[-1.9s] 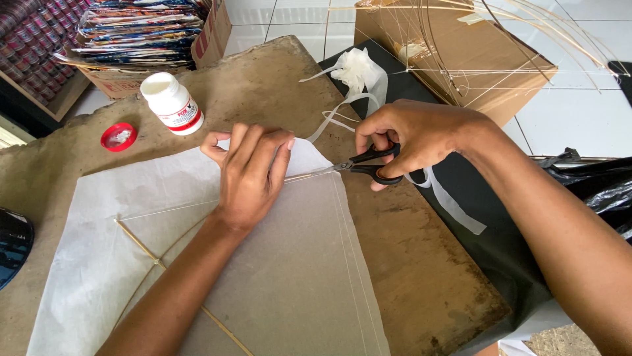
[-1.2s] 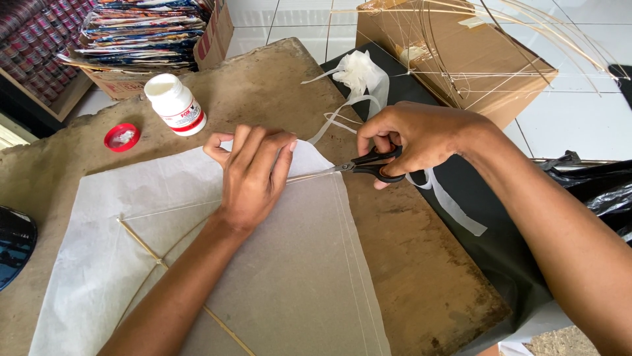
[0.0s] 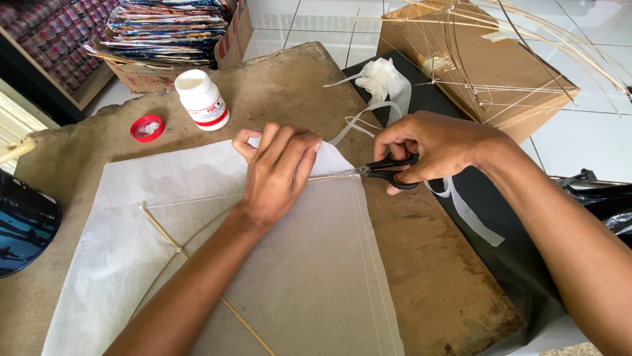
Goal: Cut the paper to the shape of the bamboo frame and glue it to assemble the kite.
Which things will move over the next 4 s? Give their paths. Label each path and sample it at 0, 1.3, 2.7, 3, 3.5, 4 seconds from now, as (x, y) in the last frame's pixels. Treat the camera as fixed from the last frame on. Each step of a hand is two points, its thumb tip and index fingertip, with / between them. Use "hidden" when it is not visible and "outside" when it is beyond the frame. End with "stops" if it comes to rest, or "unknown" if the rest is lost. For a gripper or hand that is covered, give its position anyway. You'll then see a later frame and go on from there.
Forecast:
black-handled scissors: (373, 171) (367, 171) (363, 176) (367, 178) (358, 177) (351, 179)
translucent white paper sheet: (235, 262) (230, 263) (235, 262) (234, 263) (225, 256) (218, 257)
left hand: (316, 141)/(319, 144) (318, 143)/(320, 146) (264, 165)/(274, 130) (272, 154)/(282, 144) (272, 142)/(279, 140) (284, 144)/(289, 140)
right hand: (390, 192)/(382, 167) (380, 195)/(375, 170) (378, 197)/(371, 176) (380, 200)/(373, 180) (367, 192)/(360, 183) (360, 195)/(357, 184)

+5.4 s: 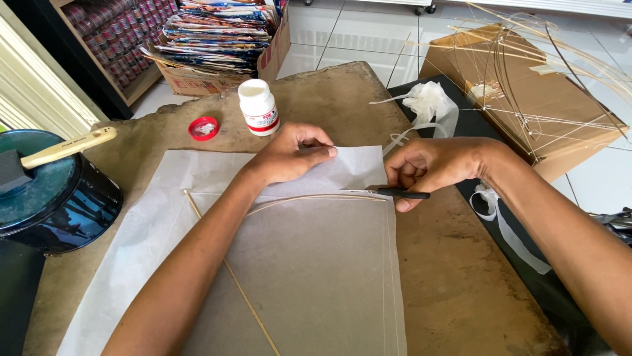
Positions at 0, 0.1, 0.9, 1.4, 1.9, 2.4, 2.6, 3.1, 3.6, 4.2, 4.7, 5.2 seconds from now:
black-handled scissors: (389, 192) (386, 191) (383, 193) (373, 192) (372, 194) (371, 194) (373, 194) (371, 191) (370, 191) (369, 190) (360, 193) (360, 194)
left hand: (332, 152)/(337, 150) (332, 152)/(338, 150) (332, 152)/(337, 150) (335, 151)/(340, 148) (335, 153)/(340, 147) (348, 179)/(354, 158) (350, 174)/(352, 156) (344, 160)/(343, 148) (337, 163)/(343, 134) (340, 149)/(351, 145) (366, 153)/(367, 148) (365, 156)/(371, 149)
right hand: (399, 208)/(394, 196) (396, 209)/(392, 196) (394, 211)/(390, 196) (382, 209)/(381, 196) (383, 213)/(381, 197) (382, 215)/(383, 199) (383, 214)/(382, 198) (379, 213)/(379, 199) (376, 211)/(377, 198) (376, 213)/(377, 198) (366, 213)/(377, 196) (368, 216)/(375, 193)

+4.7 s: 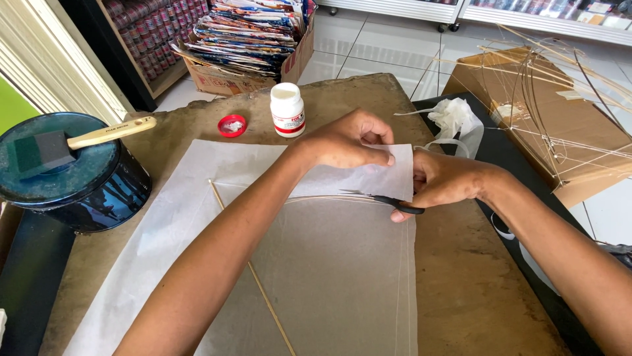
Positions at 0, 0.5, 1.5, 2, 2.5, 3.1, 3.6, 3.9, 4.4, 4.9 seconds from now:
black-handled scissors: (385, 200) (384, 201) (382, 200) (381, 201) (382, 201) (376, 197) stops
left hand: (393, 162)/(394, 157) (392, 165)/(398, 158) (378, 159)/(388, 154) (375, 164)/(377, 164) (350, 169)/(361, 165) (366, 165)/(376, 161) (368, 167)/(377, 162) (368, 167)/(379, 163) (365, 168)/(381, 155) (339, 168)/(349, 152)
right hand: (390, 220)/(402, 205) (392, 223)/(399, 202) (390, 222)/(401, 204) (389, 224)/(391, 208) (391, 223)/(392, 208) (384, 220)/(386, 204) (382, 221)/(386, 205) stops

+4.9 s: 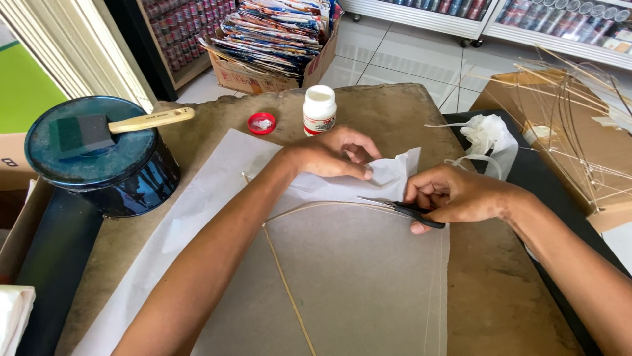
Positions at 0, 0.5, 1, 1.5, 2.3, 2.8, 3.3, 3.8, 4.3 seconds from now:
translucent white paper sheet: (294, 257) (296, 256) (296, 256) (293, 255) (297, 256) (311, 256) stops
bamboo kite frame with string: (264, 225) (264, 225) (265, 224) (264, 221) (270, 220) (284, 219) (284, 218) stops
left hand: (370, 174)/(380, 160) (378, 171)/(374, 172) (381, 170)/(375, 172) (379, 171)/(379, 169) (378, 174)/(380, 164) (367, 166)/(361, 165) (364, 164)/(368, 159) (366, 160)/(369, 155) (371, 155)/(369, 154)
right hand: (411, 235)/(410, 216) (409, 231)/(407, 216) (406, 231)/(407, 216) (402, 231)/(415, 218) (401, 233)/(418, 220) (417, 232)/(425, 214) (414, 237)/(423, 219) (409, 235)/(418, 218) (408, 233)/(417, 215)

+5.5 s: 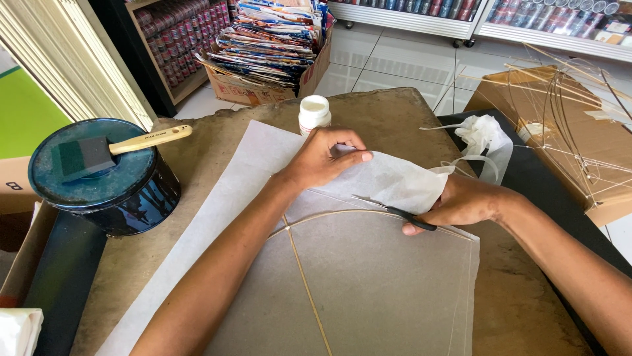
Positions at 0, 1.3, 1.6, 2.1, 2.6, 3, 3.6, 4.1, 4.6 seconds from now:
black-handled scissors: (395, 211) (387, 209) (383, 208) (381, 208) (375, 205) (372, 206) (367, 204) stops
right hand: (404, 233)/(401, 206) (380, 227)/(402, 198) (362, 226)/(387, 196) (364, 228)/(383, 202) (377, 226)/(383, 207) (379, 226)/(385, 206) (367, 231)/(380, 193) (369, 227)/(381, 187) (366, 228)/(380, 187)

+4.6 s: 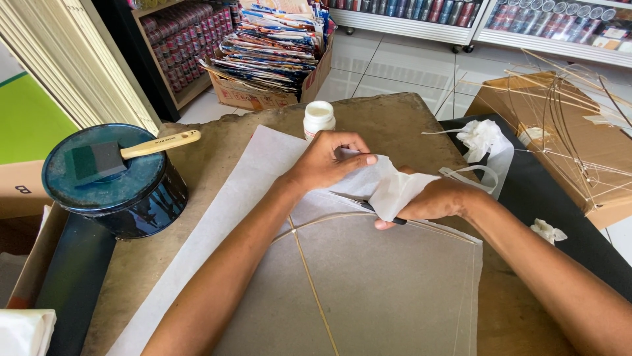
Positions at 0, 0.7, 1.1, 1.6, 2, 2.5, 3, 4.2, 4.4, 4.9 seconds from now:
black-handled scissors: (366, 206) (367, 205) (369, 206) (370, 209) (372, 209) (370, 207) (361, 204) (379, 211) stops
translucent white paper sheet: (320, 263) (321, 265) (322, 265) (321, 264) (321, 266) (322, 266) (320, 266) (331, 271) stops
bamboo kite frame with string: (294, 229) (294, 230) (296, 231) (294, 231) (295, 232) (293, 231) (294, 229) (309, 234) stops
left hand: (374, 163)/(372, 160) (369, 161)/(371, 147) (400, 192)/(394, 172) (359, 155)/(375, 156) (352, 175)/(376, 133) (363, 163)/(376, 142) (361, 162)/(367, 149) (336, 159)/(350, 148) (327, 151)/(339, 144) (327, 147)/(340, 142)
right hand: (370, 231)/(384, 190) (375, 227)/(374, 209) (369, 225)/(375, 204) (374, 231)/(375, 214) (377, 231)/(375, 215) (374, 229)/(376, 215) (366, 224)/(365, 209) (385, 233)/(387, 218) stops

